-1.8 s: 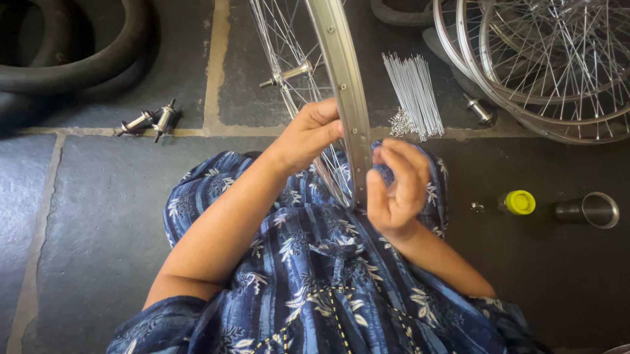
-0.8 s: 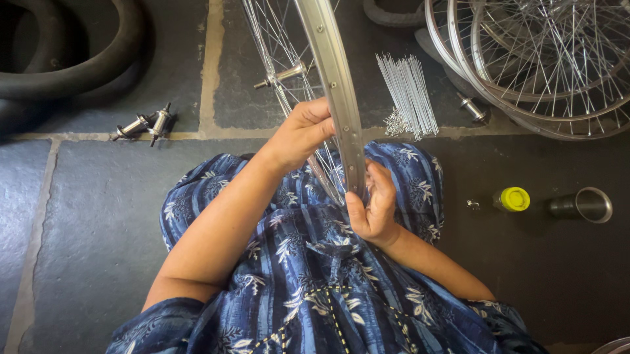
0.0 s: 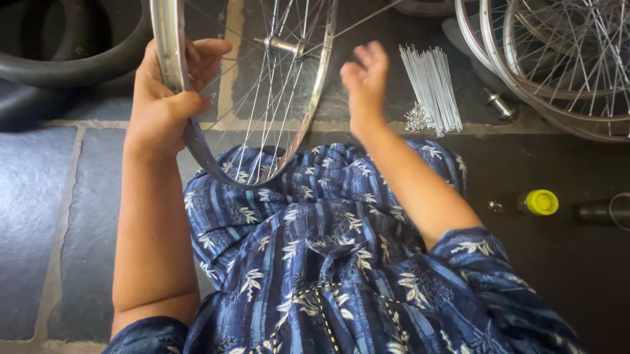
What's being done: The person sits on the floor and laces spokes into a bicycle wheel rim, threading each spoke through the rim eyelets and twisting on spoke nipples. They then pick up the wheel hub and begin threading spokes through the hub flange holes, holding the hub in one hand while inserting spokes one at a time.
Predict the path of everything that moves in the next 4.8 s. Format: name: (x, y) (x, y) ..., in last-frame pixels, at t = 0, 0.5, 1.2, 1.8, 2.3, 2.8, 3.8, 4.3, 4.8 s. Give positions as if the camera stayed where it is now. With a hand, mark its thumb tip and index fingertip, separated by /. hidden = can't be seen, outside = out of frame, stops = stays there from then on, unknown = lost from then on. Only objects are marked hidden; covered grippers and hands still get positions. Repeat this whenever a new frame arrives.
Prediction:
silver spoked bicycle wheel: (264, 54) (266, 52) (282, 55) (283, 49) (280, 41) (279, 51) (277, 41) (309, 44) (331, 63)
small metal spoke nipple: hidden hidden hidden hidden hidden hidden hidden (321, 185) (355, 185)
left hand: (206, 102)/(195, 51) (216, 112)/(207, 64) (245, 122)/(247, 64) (259, 153)/(244, 111) (251, 86)/(263, 64) (247, 121)/(243, 105) (233, 118)/(227, 99) (344, 95)/(333, 80) (360, 113)/(365, 105)
right hand: (344, 66)/(368, 43) (311, 3)/outside (299, 23)/(315, 31) (294, 20)/(291, 13) (284, 58)/(278, 52) (390, 87)/(388, 80) (391, 112)/(387, 110) (327, 184)/(326, 178) (357, 189)/(358, 182)

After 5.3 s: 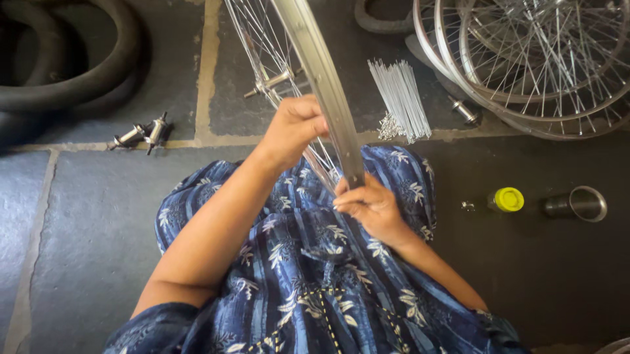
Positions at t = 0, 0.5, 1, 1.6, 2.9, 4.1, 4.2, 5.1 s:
small metal spoke nipple: (336, 207) (351, 115) (345, 103) (349, 100) hidden hidden hidden hidden
left hand: (329, 122)/(335, 121) (338, 109)/(341, 106) (339, 104)/(344, 99) (339, 104)/(344, 100) (334, 110)/(349, 98) (334, 106)/(346, 103) (333, 101)/(349, 106) (309, 101)/(310, 67)
right hand: (339, 207)/(339, 201) (356, 118)/(358, 111) (348, 106)/(349, 97) (352, 111)/(350, 102) (356, 125)/(343, 109) (331, 176)/(369, 138) (332, 173)/(365, 141) (299, 179)/(330, 134)

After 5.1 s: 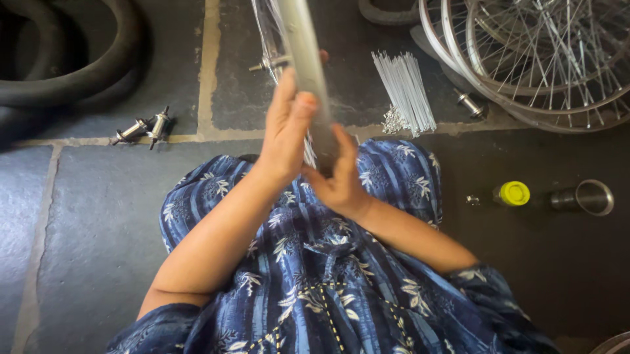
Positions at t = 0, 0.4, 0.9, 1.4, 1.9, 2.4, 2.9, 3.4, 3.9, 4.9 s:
silver spoked bicycle wheel: (295, 63) (241, 60) (238, 67) (248, 68) (248, 67) (248, 69) (257, 64) (252, 64) (250, 64) (264, 57)
left hand: (313, 94)/(314, 59) (166, 97)/(154, 50) (168, 118)/(159, 84) (187, 122)/(179, 88) (199, 122)/(191, 80) (200, 122)/(190, 81) (205, 115)/(200, 70) (206, 124)/(201, 83) (201, 121)/(194, 78) (243, 162)/(218, 119)
right hand: (302, 173)/(333, 127) (307, 101)/(310, 78) (312, 14)/(313, 16) (316, 12)/(323, 10) (300, 55)/(293, 37) (291, 107)/(298, 100) (295, 125)/(284, 111) (267, 51)/(252, 25) (264, 62)/(241, 32) (275, 39)/(269, 38)

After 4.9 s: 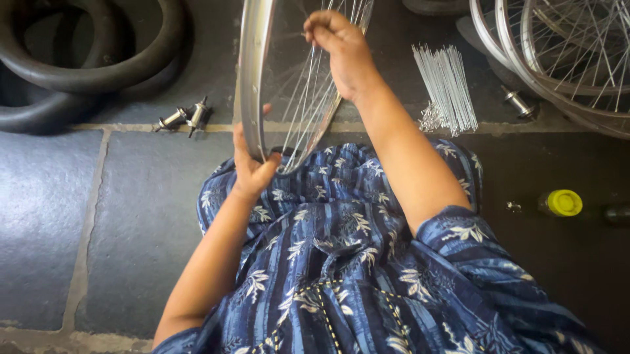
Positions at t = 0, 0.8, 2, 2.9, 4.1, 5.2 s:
silver spoked bicycle wheel: (300, 49) (276, 69) (283, 49) (340, 63) (344, 62) (344, 65)
small metal spoke nipple: hidden hidden hidden (358, 203) (409, 107) (394, 98)
left hand: (274, 153)/(253, 110) (239, 158)/(230, 137) (245, 143)/(246, 110) (362, 117)/(378, 108) (381, 94)/(392, 91) (376, 104)/(388, 90)
right hand: (312, 31)/(307, 29) (420, 70)/(416, 60) (394, 104)/(396, 100) (360, 206)/(361, 199) (415, 112)/(418, 103) (396, 119)/(390, 106)

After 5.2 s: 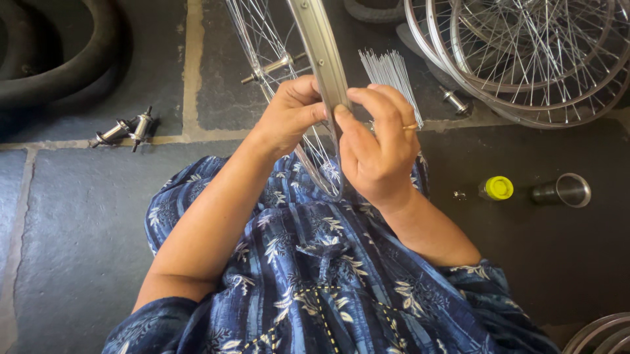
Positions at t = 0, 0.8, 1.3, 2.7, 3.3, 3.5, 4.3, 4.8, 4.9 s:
silver spoked bicycle wheel: (293, 71) (294, 72) (294, 71) (292, 70) (237, 61) (222, 60) (236, 51) (238, 57) (235, 57)
left hand: (328, 107)/(338, 94) (330, 107)/(344, 106) (331, 110)/(343, 105) (310, 70)/(336, 58) (212, 90)/(167, 13) (146, 85)/(120, 6) (179, 103)/(153, 20) (184, 115)/(159, 35) (181, 119)/(156, 39)
right hand: (347, 121)/(339, 109) (356, 169)/(367, 148) (354, 171)/(363, 150) (349, 173)/(356, 155) (274, 160)/(265, 144) (283, 125)/(273, 111) (248, 42)/(229, 6) (250, 32)/(261, 30) (257, 34)/(267, 25)

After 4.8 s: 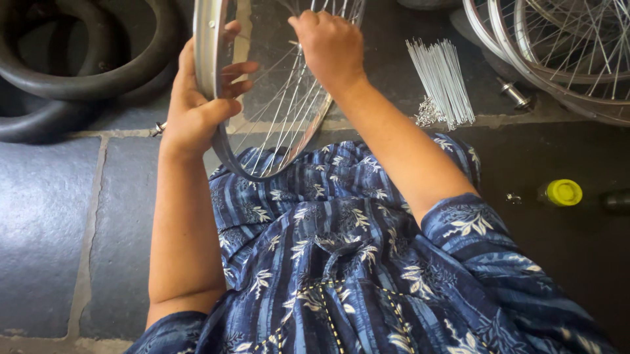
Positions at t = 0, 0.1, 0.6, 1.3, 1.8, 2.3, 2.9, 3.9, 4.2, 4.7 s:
silver spoked bicycle wheel: (283, 51) (280, 51) (279, 55) (286, 51) (292, 52) (271, 61) (259, 52) (279, 38) (308, 38) (334, 62)
left hand: (232, 108)/(213, 31) (229, 111)/(211, 36) (230, 123)/(213, 45) (253, 139)/(230, 75) (275, 144)/(230, 92) (239, 148)/(228, 126) (226, 145)/(223, 107) (267, 137)/(273, 105) (345, 102)/(343, 74) (356, 103)/(371, 101)
right hand: (296, 25)/(306, 22) (302, 27)/(312, 18) (291, 33)/(298, 16) (304, 32)/(304, 25) (301, 45)/(300, 37) (316, 78)/(311, 71) (418, 124)/(415, 122) (366, 122)/(363, 119) (338, 187)/(337, 182) (359, 205)/(357, 199)

